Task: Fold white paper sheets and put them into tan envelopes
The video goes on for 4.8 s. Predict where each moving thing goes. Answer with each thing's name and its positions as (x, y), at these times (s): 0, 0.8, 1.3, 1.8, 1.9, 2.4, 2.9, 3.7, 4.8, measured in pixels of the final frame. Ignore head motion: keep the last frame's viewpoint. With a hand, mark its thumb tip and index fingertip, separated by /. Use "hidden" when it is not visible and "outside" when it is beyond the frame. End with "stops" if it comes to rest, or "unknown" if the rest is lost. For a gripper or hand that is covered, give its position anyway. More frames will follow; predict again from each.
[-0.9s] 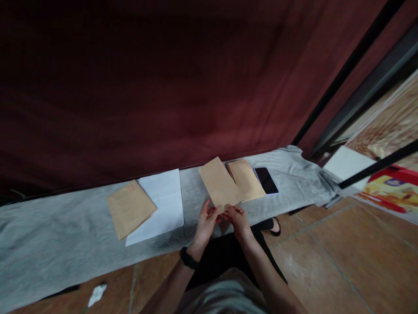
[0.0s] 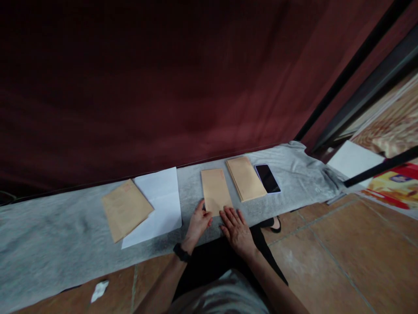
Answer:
left hand: (211, 212)/(206, 202) (225, 191)/(226, 181) (226, 184)/(226, 174) (225, 222)/(224, 205) (225, 231)/(222, 210) (223, 242)/(219, 218) (222, 237)/(217, 217) (229, 240)/(226, 216) (218, 210)/(220, 206)
right hand: (223, 227)/(220, 212) (222, 226)/(218, 214) (222, 226)/(218, 213) (224, 226)/(219, 213) (226, 226)/(221, 212) (226, 227)/(222, 213) (229, 226)/(225, 214) (226, 225)/(223, 212) (230, 206)/(226, 201)

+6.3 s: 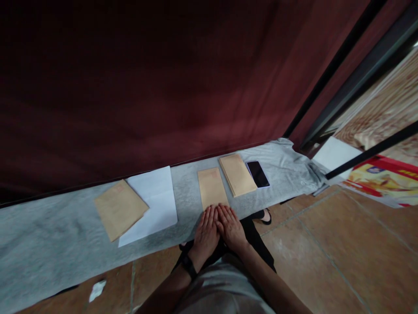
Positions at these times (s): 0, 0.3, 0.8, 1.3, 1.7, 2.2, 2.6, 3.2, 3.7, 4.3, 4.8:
tan envelope: (213, 189) (213, 190) (213, 190) (213, 189) (213, 189) (213, 190) (212, 191) (213, 191) (217, 194) (218, 189) (232, 176)
left hand: (215, 227)/(219, 210) (215, 225)/(214, 209) (220, 185)/(219, 175) (219, 197)/(220, 187) (217, 228)/(216, 212) (212, 228)/(211, 212) (214, 227)/(211, 212) (209, 213)/(206, 201) (213, 201)/(210, 194) (219, 212)/(210, 198) (221, 207)/(217, 199)
right hand: (217, 222)/(215, 208) (221, 223)/(220, 208) (221, 222)/(217, 210) (222, 222)/(218, 209) (224, 222)/(219, 210) (226, 221)/(224, 208) (221, 223)/(218, 211) (221, 220)/(218, 209) (226, 206)/(222, 202) (230, 205)/(229, 212) (243, 193)/(243, 201)

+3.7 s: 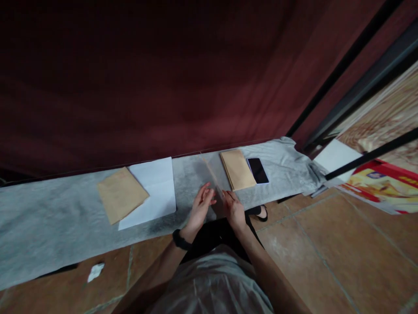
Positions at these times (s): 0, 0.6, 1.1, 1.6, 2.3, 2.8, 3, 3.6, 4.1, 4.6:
tan envelope: (216, 186) (218, 182) (232, 170) (215, 179) (211, 184) stops
left hand: (212, 193)/(209, 186) (217, 203)/(209, 191) (219, 199)/(216, 192) (217, 199)/(213, 191) (206, 204)/(205, 194) (223, 204)/(220, 192) (221, 199)/(220, 188) (220, 185)/(219, 174) (221, 181)/(218, 170) (220, 177)/(218, 167)
right hand: (224, 199)/(220, 194) (228, 198)/(227, 204) (241, 187)/(241, 195) (228, 196)/(229, 202) (216, 213)/(213, 200) (218, 216)/(215, 205) (218, 215)/(215, 204) (217, 213)/(214, 200) stops

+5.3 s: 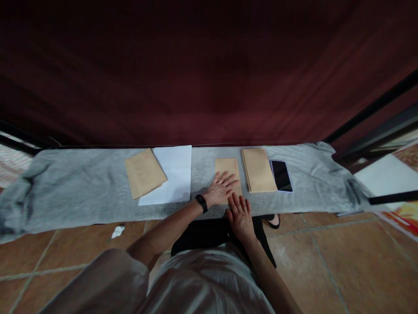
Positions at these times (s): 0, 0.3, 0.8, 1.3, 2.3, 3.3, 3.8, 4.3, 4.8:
tan envelope: (228, 181) (228, 180) (228, 179) (228, 181) (228, 180) (228, 179) (231, 176) (245, 173) (259, 169)
left hand: (232, 190)/(238, 183) (231, 193)/(237, 185) (228, 216)/(231, 198) (222, 223)/(228, 206) (217, 224)/(222, 205) (221, 219)/(225, 205) (219, 216)/(225, 203) stops
right hand: (229, 211)/(229, 197) (229, 211)/(229, 198) (230, 212)/(230, 198) (235, 214)/(236, 200) (238, 215)/(236, 202) (242, 205)/(241, 200) (235, 197)/(234, 203) unknown

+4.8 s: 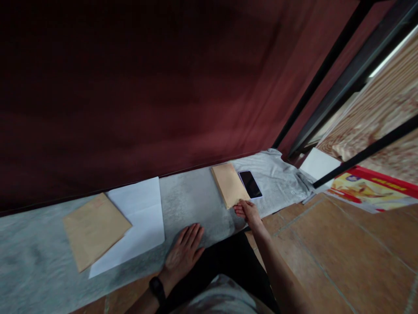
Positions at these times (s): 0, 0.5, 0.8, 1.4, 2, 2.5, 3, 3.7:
white paper sheet: (129, 223) (129, 223) (129, 223) (127, 226) (131, 221) (131, 224) (188, 224) (194, 215)
left hand: (202, 248)/(204, 231) (202, 248)/(204, 232) (172, 239)/(163, 226) (152, 251)/(158, 238) (155, 233)/(150, 242) (151, 237)/(145, 249) (208, 245)/(205, 236) (141, 260)/(156, 243)
right hand: (238, 199)/(239, 205) (232, 208)/(230, 212) (221, 229)/(218, 222) (221, 229)/(219, 222) (222, 229)/(220, 221) (222, 228)/(219, 222) (216, 227)/(215, 222) (220, 222)/(217, 218)

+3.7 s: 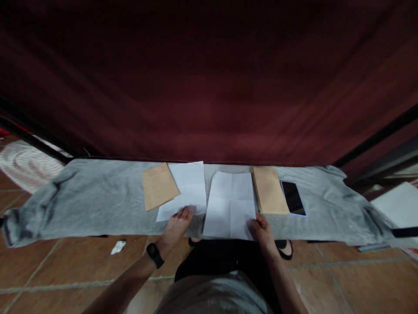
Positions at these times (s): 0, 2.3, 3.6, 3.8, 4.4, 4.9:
white paper sheet: (231, 203) (229, 197) (232, 208) (232, 209) (231, 215) (229, 210)
left hand: (182, 221)/(193, 213) (223, 188)/(223, 183) (208, 213)/(220, 209) (207, 214)/(218, 211) (201, 230)/(215, 227) (209, 217)/(210, 215)
right hand: (252, 220)/(249, 216) (248, 198)/(249, 191) (254, 241)/(245, 221) (254, 240)/(245, 221) (258, 239)/(246, 229) (252, 222)/(249, 224)

